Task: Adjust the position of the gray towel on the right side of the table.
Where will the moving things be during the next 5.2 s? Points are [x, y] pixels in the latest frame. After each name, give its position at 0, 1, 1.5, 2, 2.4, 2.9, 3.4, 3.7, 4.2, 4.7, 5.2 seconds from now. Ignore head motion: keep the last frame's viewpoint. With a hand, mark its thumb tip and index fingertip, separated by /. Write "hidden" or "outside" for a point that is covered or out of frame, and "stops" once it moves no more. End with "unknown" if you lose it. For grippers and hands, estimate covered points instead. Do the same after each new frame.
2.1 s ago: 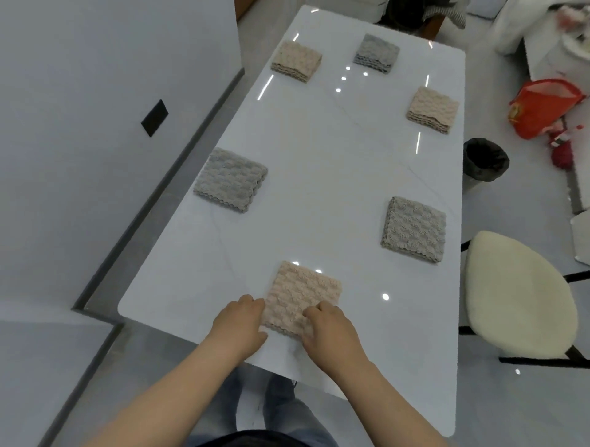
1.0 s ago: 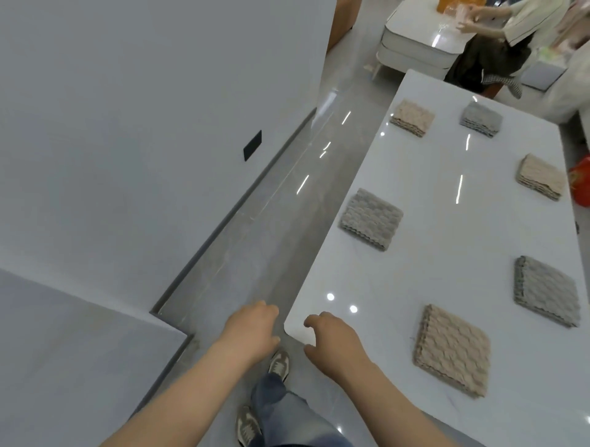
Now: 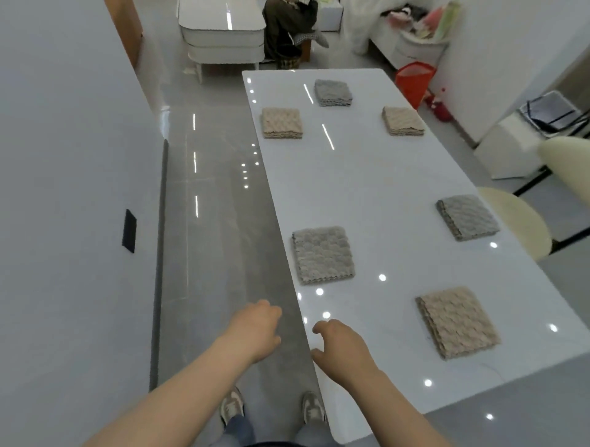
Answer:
folded gray towel: [323, 254] [323, 254] [322, 253] [321, 257] [321, 261] [326, 253] [330, 249] stops
left hand: [276, 330]/[274, 312] [288, 233]/[290, 230] [303, 213]/[309, 217] [299, 225]/[323, 226] [301, 237]/[332, 227] [310, 233]/[338, 221] [309, 234]/[339, 217] [317, 229]/[337, 218] stops
right hand: [315, 343]/[313, 327] [329, 257]/[330, 253] [328, 257]/[334, 254] [307, 261]/[340, 256] [308, 268]/[341, 260] [318, 260]/[347, 252] [321, 253]/[351, 247] [323, 249]/[346, 248] [323, 250]/[346, 247] [324, 248]/[347, 246] [327, 248]/[355, 244]

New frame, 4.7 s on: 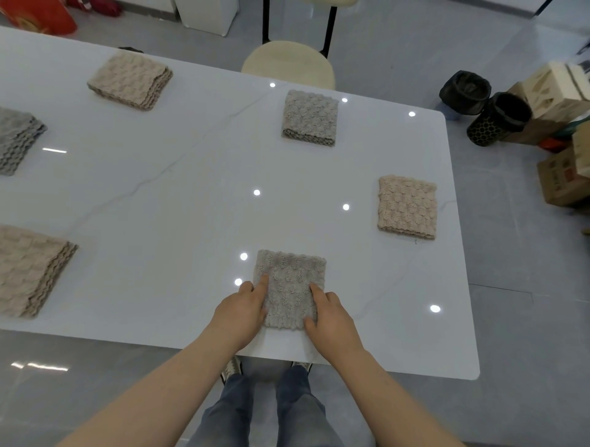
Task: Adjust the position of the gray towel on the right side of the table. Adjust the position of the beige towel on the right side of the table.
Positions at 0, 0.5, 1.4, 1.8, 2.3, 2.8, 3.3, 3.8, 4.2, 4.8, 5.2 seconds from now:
left hand: [264, 301]/[262, 267] [267, 301]/[266, 265] [255, 314]/[253, 294] [206, 342]/[203, 320] [129, 410]/[117, 390] outside outside outside outside outside outside
right hand: [307, 310]/[311, 276] [309, 306]/[315, 266] [312, 327]/[308, 304] [258, 342]/[251, 324] [171, 369]/[157, 346] [42, 405]/[45, 384] outside outside [10, 273]/[22, 263] outside/[27, 250] [8, 281]/[39, 243]

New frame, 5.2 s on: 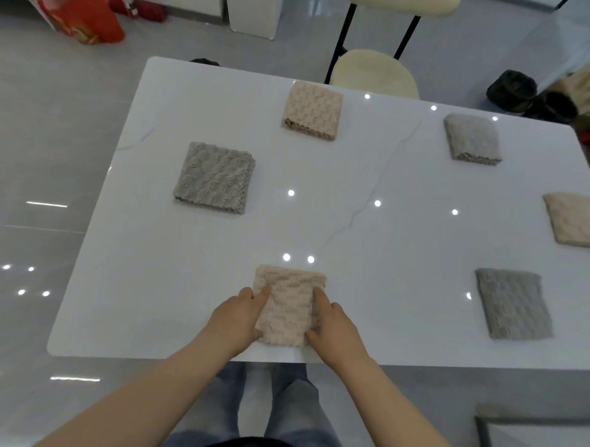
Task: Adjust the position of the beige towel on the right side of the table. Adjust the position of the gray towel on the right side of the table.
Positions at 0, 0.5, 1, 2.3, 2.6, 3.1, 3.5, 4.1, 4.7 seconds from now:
folded beige towel: [289, 306] [300, 294] [305, 291] stops
left hand: [265, 321]/[270, 274] [284, 311]/[283, 264] [292, 310]/[288, 262] [300, 303]/[294, 264] [299, 303]/[294, 264] [280, 300]/[282, 268] [247, 302]/[249, 280] [248, 333]/[240, 310] [155, 398]/[147, 373]
right hand: [308, 320]/[313, 282] [326, 306]/[329, 265] [331, 301]/[336, 263] [345, 311]/[346, 301] [345, 311]/[344, 303] [340, 303]/[337, 291] [308, 303]/[302, 287] [304, 317]/[290, 301] [206, 351]/[190, 336]

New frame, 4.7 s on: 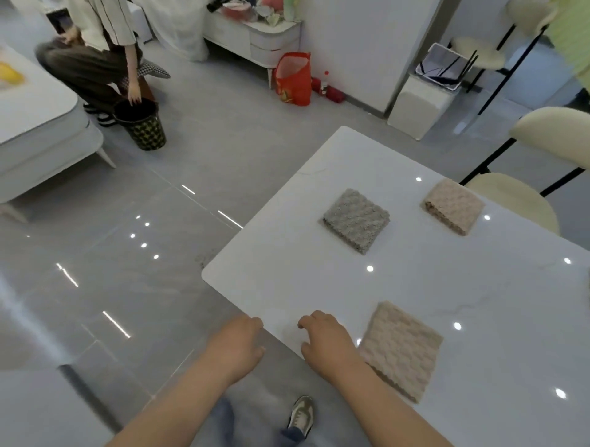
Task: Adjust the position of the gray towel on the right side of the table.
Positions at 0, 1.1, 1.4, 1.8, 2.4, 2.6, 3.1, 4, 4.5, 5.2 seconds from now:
folded gray towel: [356, 220] [356, 220] [356, 220] [356, 220] [356, 220] [356, 220] [356, 220] [352, 222] [348, 220] [323, 207]
left hand: [264, 344]/[261, 325] [196, 203]/[201, 201] [206, 176]/[215, 173] [212, 150]/[224, 151] [280, 147]/[292, 151] [297, 150]/[308, 155] [332, 144]/[340, 152] [353, 193]/[376, 203] [349, 196]/[370, 206] [326, 183]/[346, 194]
right hand: [309, 336]/[298, 319] [235, 217]/[236, 211] [238, 200]/[240, 196] [230, 181]/[241, 179] [292, 177]/[304, 178] [304, 182]/[315, 185] [321, 177]/[332, 186] [334, 216]/[343, 228] [331, 214]/[358, 226] [305, 200]/[330, 213]

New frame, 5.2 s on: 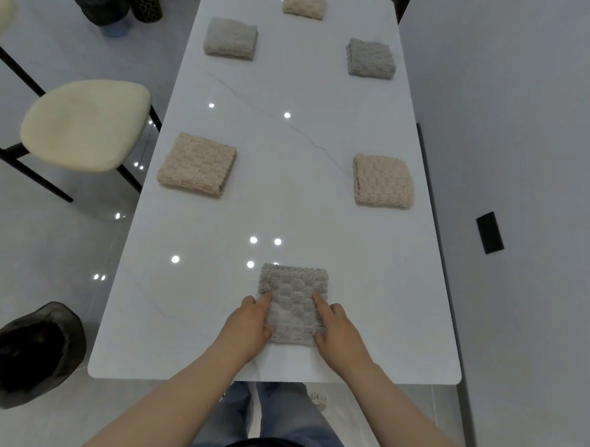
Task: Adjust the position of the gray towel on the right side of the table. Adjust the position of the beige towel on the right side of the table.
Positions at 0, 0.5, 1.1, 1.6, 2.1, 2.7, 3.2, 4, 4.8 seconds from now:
left hand: [274, 317]/[272, 283] [276, 318]/[272, 282] [258, 320]/[257, 301] [202, 347]/[196, 325] [136, 395]/[125, 376] outside outside outside/[19, 174] [122, 122]/[136, 123]
right hand: [318, 327]/[316, 286] [321, 325]/[316, 285] [318, 318]/[312, 294] [254, 335]/[247, 316] [178, 357]/[163, 338] outside outside [57, 203]/[75, 192] [151, 159]/[170, 160]

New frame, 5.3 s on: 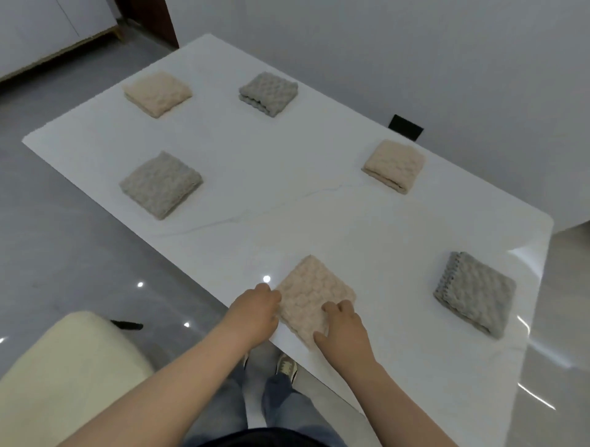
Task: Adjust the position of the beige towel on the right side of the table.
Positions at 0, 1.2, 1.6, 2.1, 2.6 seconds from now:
folded beige towel: [313, 298] [312, 294] [315, 284] stops
left hand: [273, 310]/[275, 299] [278, 313]/[282, 296] [283, 306]/[287, 286] [284, 303]/[288, 285] [281, 297]/[287, 285]
right hand: [316, 329]/[322, 307] [316, 327]/[328, 292] [326, 315]/[332, 281] [329, 311]/[334, 279] [329, 310]/[334, 278]

